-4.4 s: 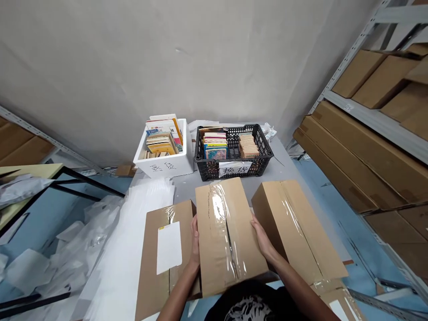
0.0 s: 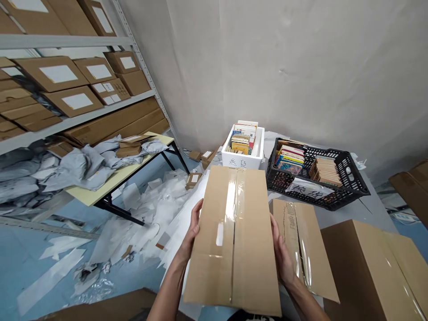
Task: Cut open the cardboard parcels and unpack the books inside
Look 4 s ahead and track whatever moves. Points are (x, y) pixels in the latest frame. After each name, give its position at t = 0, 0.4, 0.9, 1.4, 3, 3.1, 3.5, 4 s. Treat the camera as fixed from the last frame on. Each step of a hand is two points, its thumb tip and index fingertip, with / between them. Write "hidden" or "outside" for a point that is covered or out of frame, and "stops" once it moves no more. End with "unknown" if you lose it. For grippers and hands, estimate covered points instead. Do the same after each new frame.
cardboard parcel with white labels: (234, 236) (229, 229) (227, 224) (236, 215) (245, 233) stops
cardboard parcel with torn tape seam: (304, 248) (304, 248) (304, 248) (304, 248) (304, 248) (304, 248) (298, 239) (359, 236)
left hand: (199, 227)/(202, 208) (191, 229)/(196, 213) (184, 228)/(187, 214) (224, 191)/(222, 180) (279, 227)/(276, 208) (309, 238)/(297, 214) (291, 236)/(269, 221) (332, 249)/(302, 216)
right hand: (276, 237)/(267, 215) (241, 278)/(258, 255) (228, 287)/(243, 267) (261, 213)/(262, 203) (350, 271)/(339, 249) (374, 274)/(367, 254) (313, 250)/(322, 246) (423, 279)/(412, 247)

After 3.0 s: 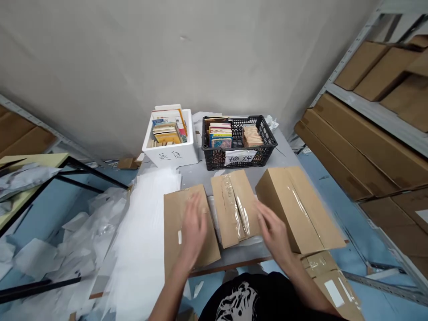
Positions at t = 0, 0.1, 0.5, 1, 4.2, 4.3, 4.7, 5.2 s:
cardboard parcel with white labels: (184, 230) (184, 230) (184, 230) (184, 230) (184, 230) (184, 230) (184, 230) (198, 224)
cardboard parcel with torn tape seam: (235, 208) (235, 208) (237, 206) (252, 189) (314, 201) stops
yellow and black utility knife: hidden hidden hidden hidden (196, 211) (193, 214) (202, 210) (215, 206)
left hand: (205, 210)/(200, 193) (236, 204)/(225, 188) (230, 207)/(212, 203) (237, 210)/(215, 192) (204, 223)/(200, 219) (200, 227)/(197, 223) (185, 233)/(179, 224) (186, 233)/(175, 222)
right hand: (258, 217)/(251, 203) (275, 208)/(271, 195) (249, 207)/(256, 200) (289, 199)/(287, 178) unknown

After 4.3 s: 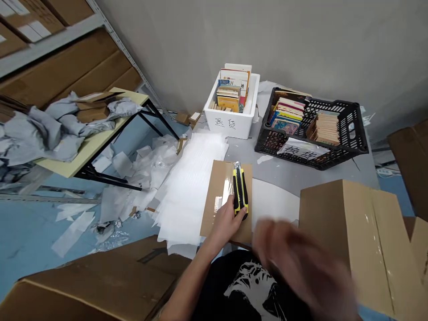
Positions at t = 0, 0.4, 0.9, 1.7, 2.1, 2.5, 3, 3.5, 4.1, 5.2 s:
cardboard parcel with white labels: (223, 196) (223, 196) (237, 199) (256, 188) (255, 188) (254, 187) (254, 188) (253, 189) hidden (260, 190)
yellow and black utility knife: (240, 190) (247, 189) (260, 191) (266, 163) (264, 164) (264, 164) (264, 165) (264, 169) (264, 174) (268, 240)
left hand: (245, 206)/(241, 200) (225, 202)/(220, 190) (224, 201)/(216, 186) (244, 193)/(238, 179) stops

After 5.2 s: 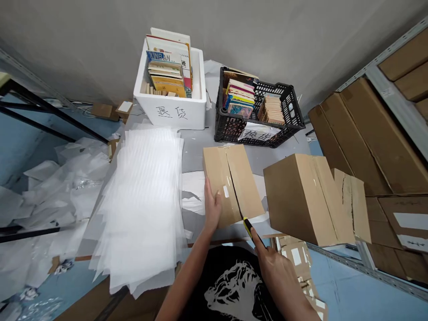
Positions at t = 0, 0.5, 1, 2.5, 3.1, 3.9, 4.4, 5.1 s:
cardboard parcel with white labels: (232, 185) (233, 185) (219, 185) (213, 172) stops
yellow and black utility knife: (251, 232) (278, 233) (260, 193) (259, 174) (258, 175) (260, 183) (262, 191) (269, 199)
left hand: (218, 191)/(207, 177) (219, 172)/(210, 156) (201, 163)/(192, 159) (213, 159)/(205, 147) stops
right hand: (272, 257)/(251, 230) (283, 245)/(274, 238) (262, 199)/(254, 194) (263, 177)/(256, 171) (263, 179)/(256, 172) (266, 189)/(259, 180) (267, 196)/(259, 187) (272, 207)/(268, 195)

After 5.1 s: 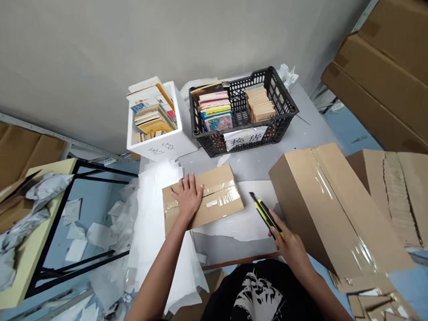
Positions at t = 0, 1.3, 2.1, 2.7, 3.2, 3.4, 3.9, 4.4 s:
cardboard parcel with white labels: (203, 199) (207, 207) (206, 210) (206, 192) (204, 193) (204, 193) (197, 187) (199, 181)
yellow and black utility knife: (267, 217) (249, 223) (249, 223) (249, 223) (254, 206) (257, 205) (263, 202) (240, 180)
left hand: (201, 185)/(192, 174) (192, 212)/(183, 191) (185, 210)/(180, 191) (202, 212)/(192, 198) (213, 224)/(215, 207) (216, 224)/(216, 208) (224, 188)/(216, 186) (224, 181)/(219, 166)
right hand: (270, 227)/(266, 211) (217, 225)/(201, 213) (218, 219)/(204, 208) (227, 182)/(220, 169) (254, 216)/(260, 207) (258, 219)/(260, 213) (263, 209)/(265, 200) (245, 195)/(242, 179)

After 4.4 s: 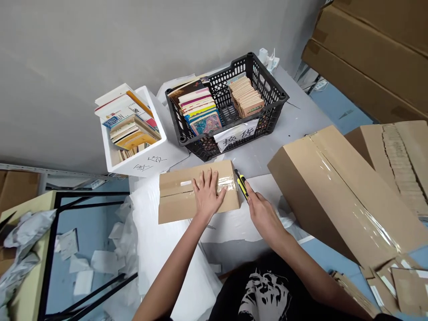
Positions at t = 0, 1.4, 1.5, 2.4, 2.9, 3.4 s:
yellow and black utility knife: (243, 185) (238, 195) (237, 196) (238, 208) (238, 214) (240, 216)
right hand: (251, 199)/(244, 181) (251, 208)/(243, 190) (250, 208)/(242, 189) (254, 225)/(241, 201) (257, 232)/(242, 208) (261, 233)/(245, 209)

